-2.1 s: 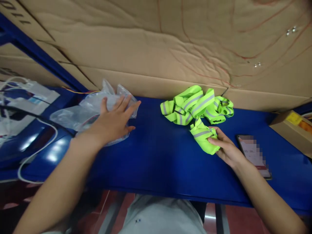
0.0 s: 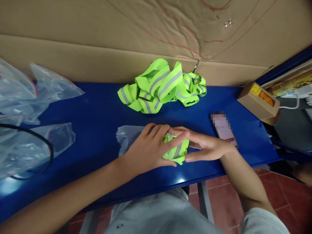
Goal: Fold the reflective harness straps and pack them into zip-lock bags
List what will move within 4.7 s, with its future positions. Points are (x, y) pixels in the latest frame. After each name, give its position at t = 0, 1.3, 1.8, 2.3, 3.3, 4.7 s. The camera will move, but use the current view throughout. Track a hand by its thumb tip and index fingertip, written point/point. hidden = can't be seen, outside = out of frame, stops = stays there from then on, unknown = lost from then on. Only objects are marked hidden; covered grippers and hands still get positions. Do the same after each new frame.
folded neon reflective harness: (175, 148) (156, 137) (139, 154) (140, 157) (139, 164) (151, 172)
clear zip-lock bag: (134, 140) (140, 155) (130, 153) (131, 153) (129, 162) (141, 170)
left hand: (171, 163)/(182, 130) (162, 149)/(168, 112) (151, 125)/(149, 121) (136, 124)/(139, 122) (139, 127)/(147, 131) (147, 142)/(153, 132)
right hand: (180, 161)/(165, 135) (161, 132)/(154, 131) (158, 134)/(164, 121) (158, 131)/(162, 130) (155, 138)/(161, 140) (158, 136)/(168, 142)

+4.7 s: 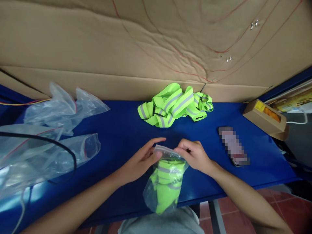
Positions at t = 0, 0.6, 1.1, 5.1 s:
folded neon reflective harness: (168, 183) (147, 137) (123, 115) (110, 115)
clear zip-lock bag: (165, 179) (143, 134) (118, 116) (103, 116)
left hand: (164, 154)/(167, 144) (139, 131)/(132, 119) (116, 112)/(95, 101) (163, 131)/(165, 121)
right hand: (174, 149)/(181, 155) (174, 144)/(170, 136) (172, 145)/(169, 145) (188, 106)/(178, 95)

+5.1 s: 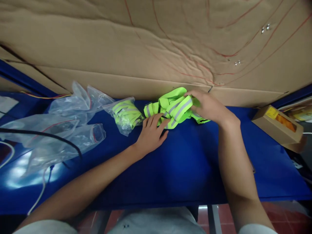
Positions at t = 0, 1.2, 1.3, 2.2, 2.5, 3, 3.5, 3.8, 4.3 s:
neon reflective harness with black buckle: (172, 109) (170, 104) (162, 95) (177, 114) (183, 113) (177, 117) (180, 120) (178, 117) (182, 125)
left hand: (165, 131)/(169, 121) (161, 112)/(164, 91) unknown
right hand: (191, 108)/(182, 97) (179, 116)/(176, 99) (176, 113)/(178, 84) (187, 103)/(172, 93) (190, 101)/(176, 82) (185, 115)/(184, 97) (196, 106)/(188, 89) (199, 119)/(201, 86) (182, 124)/(177, 102)

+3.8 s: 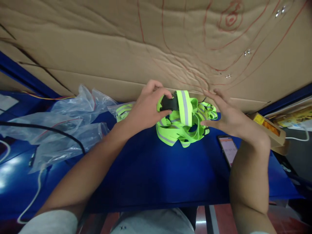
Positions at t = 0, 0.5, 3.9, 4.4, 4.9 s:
neon reflective harness with black buckle: (179, 118) (183, 124) hidden hidden (174, 144)
left hand: (168, 111)/(171, 99) (179, 123)/(182, 113) unknown
right hand: (198, 120)/(200, 93) (183, 125)/(179, 105) unknown

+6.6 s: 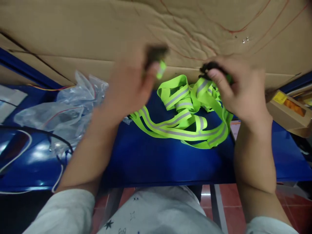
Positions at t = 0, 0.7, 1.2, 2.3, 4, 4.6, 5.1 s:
neon reflective harness with black buckle: (178, 127) (175, 125) (177, 129) (180, 107) (169, 98) (167, 97) (170, 90)
right hand: (210, 73)/(198, 68) (188, 97)/(181, 96) (182, 109)/(175, 83) (202, 90)/(202, 65) (193, 64)/(176, 82) (183, 105)/(171, 92) (196, 94)/(190, 72)

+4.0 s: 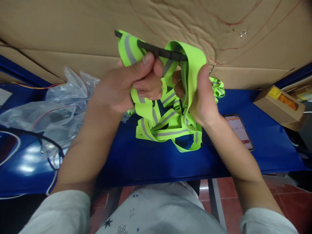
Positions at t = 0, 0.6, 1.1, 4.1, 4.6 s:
neon reflective harness with black buckle: (166, 94) (163, 93) (167, 86) hidden (153, 105)
left hand: (157, 50)/(161, 76) (154, 55)/(176, 77) (153, 46)/(163, 34) unknown
right hand: (190, 58)/(173, 78) (181, 101)/(168, 88) (194, 89)/(187, 67) (206, 107)/(207, 104) (163, 121)/(147, 130)

